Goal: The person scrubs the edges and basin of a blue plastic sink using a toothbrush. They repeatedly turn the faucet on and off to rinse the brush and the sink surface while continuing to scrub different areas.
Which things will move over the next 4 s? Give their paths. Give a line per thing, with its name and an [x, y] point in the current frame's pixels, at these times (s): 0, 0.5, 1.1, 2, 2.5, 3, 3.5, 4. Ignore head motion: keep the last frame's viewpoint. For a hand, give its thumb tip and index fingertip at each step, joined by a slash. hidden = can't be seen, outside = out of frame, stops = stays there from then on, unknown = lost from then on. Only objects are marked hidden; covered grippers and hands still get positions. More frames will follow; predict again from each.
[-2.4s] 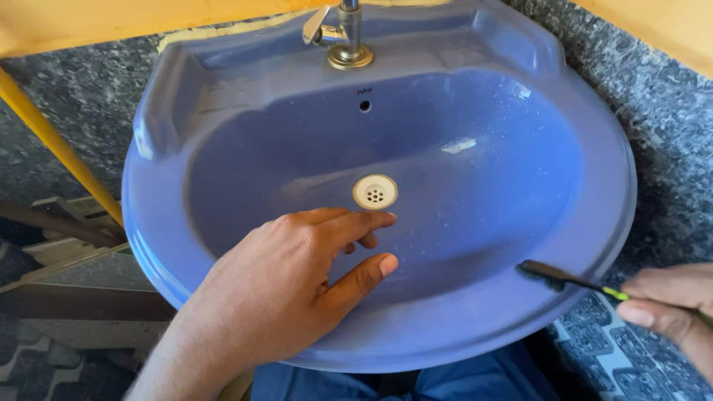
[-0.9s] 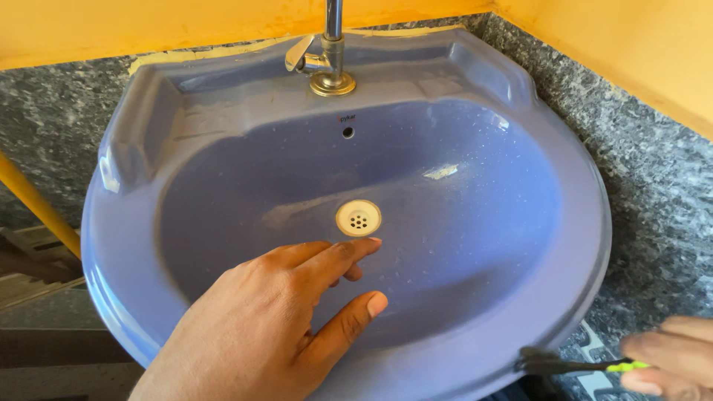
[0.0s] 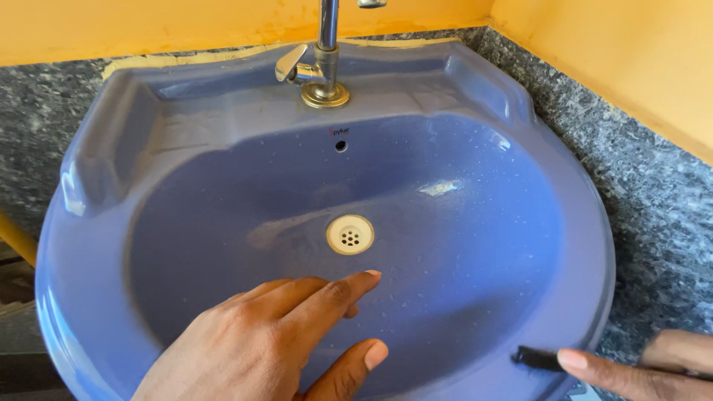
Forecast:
black and green toothbrush: [618, 373] [548, 396] outside outside [511, 366] [530, 299] [490, 350] [542, 336]
left hand: [365, 356]/[357, 282] [366, 351]/[356, 282] [359, 323]/[351, 271] [361, 312]/[351, 264] [356, 319]/[342, 268] [359, 292]/[348, 252] [352, 285]/[341, 251] [354, 294]/[349, 258]
right hand: [585, 378]/[561, 336] [536, 400]/[501, 345] outside [487, 397]/[483, 373] [554, 393]/[482, 373] [548, 326]/[493, 297] [514, 385]/[456, 348] [544, 360]/[507, 308]

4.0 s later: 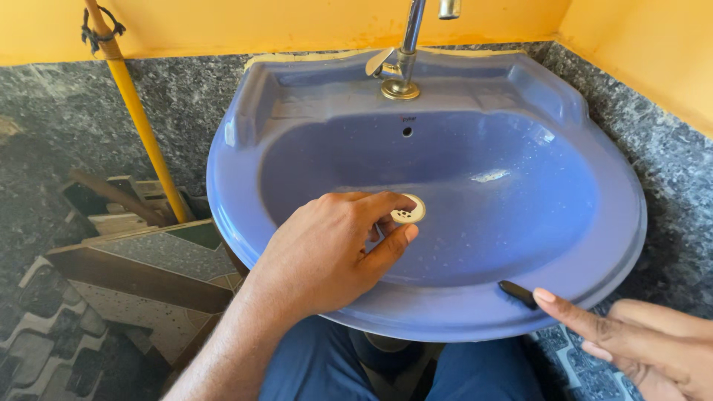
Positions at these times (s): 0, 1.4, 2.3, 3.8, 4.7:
black and green toothbrush: [579, 323] [505, 316] [471, 293] [335, 242] [335, 231]
left hand: [413, 233]/[410, 212] [413, 233]/[407, 214] [292, 189]/[306, 180] [245, 173]/[262, 171] [244, 176]/[261, 176]
right hand: [579, 346]/[547, 294] [544, 339]/[461, 327] [493, 298]/[443, 304] [342, 252]/[331, 257] [340, 237]/[328, 240]

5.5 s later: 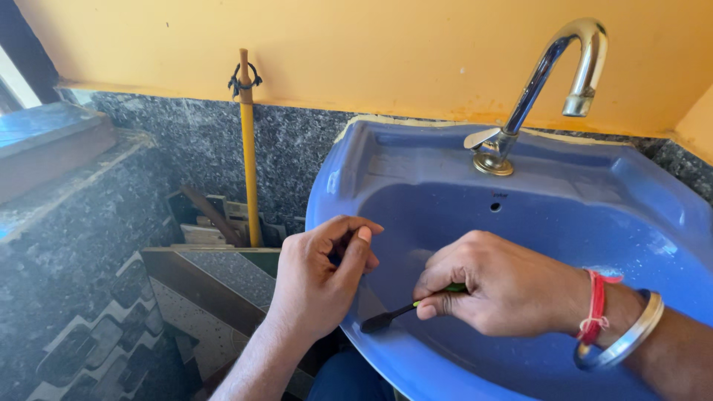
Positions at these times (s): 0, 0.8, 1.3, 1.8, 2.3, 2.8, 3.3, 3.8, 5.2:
black and green toothbrush: [429, 299] [441, 310] [420, 274] [466, 335] [379, 245] [394, 278] [425, 300] [429, 297] [400, 224]
left hand: [367, 230]/[376, 230] [352, 213]/[370, 221] [315, 195]/[339, 210] [314, 195]/[340, 211] [316, 195]/[337, 202] [298, 189]/[334, 198] [299, 189]/[332, 201] [310, 193]/[333, 205] [318, 178]/[317, 157]
right hand: [428, 311]/[425, 306] [435, 307]/[460, 318] [417, 276]/[443, 283] [461, 330]/[486, 329] [375, 246]/[384, 246] [401, 276]/[411, 279] [430, 303]/[443, 305] [431, 297]/[451, 300] [402, 221]/[439, 242]

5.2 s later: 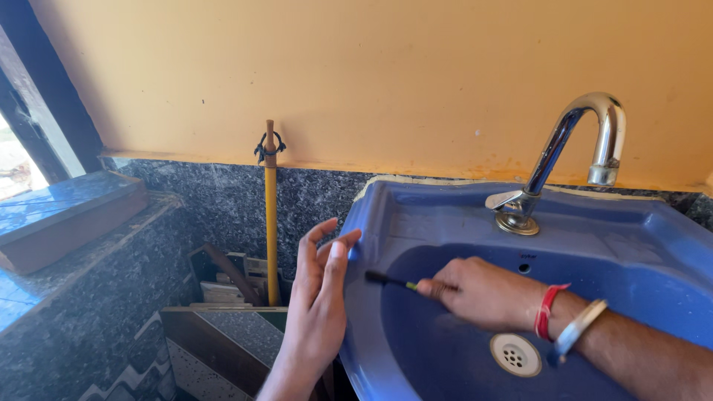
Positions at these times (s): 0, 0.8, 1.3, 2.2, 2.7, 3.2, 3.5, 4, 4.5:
black and green toothbrush: [418, 287] [427, 269] [481, 239] [480, 236] [480, 249] [426, 273] [496, 246] [421, 282] [424, 277]
left hand: [335, 246]/[335, 223] [376, 256]/[360, 217] [378, 261]/[358, 221] [375, 265]/[355, 223] [375, 265]/[355, 223] [375, 266]/[355, 221] [372, 264]/[355, 222] [366, 261]/[353, 222] [345, 271]/[342, 225]
right hand: [420, 285]/[459, 307] [428, 264]/[463, 293] [483, 237]/[515, 263] [477, 235]/[511, 262] [481, 249]/[517, 282] [430, 272]/[462, 306] [494, 248]/[525, 278] [423, 278]/[460, 310] [424, 277]/[464, 310]

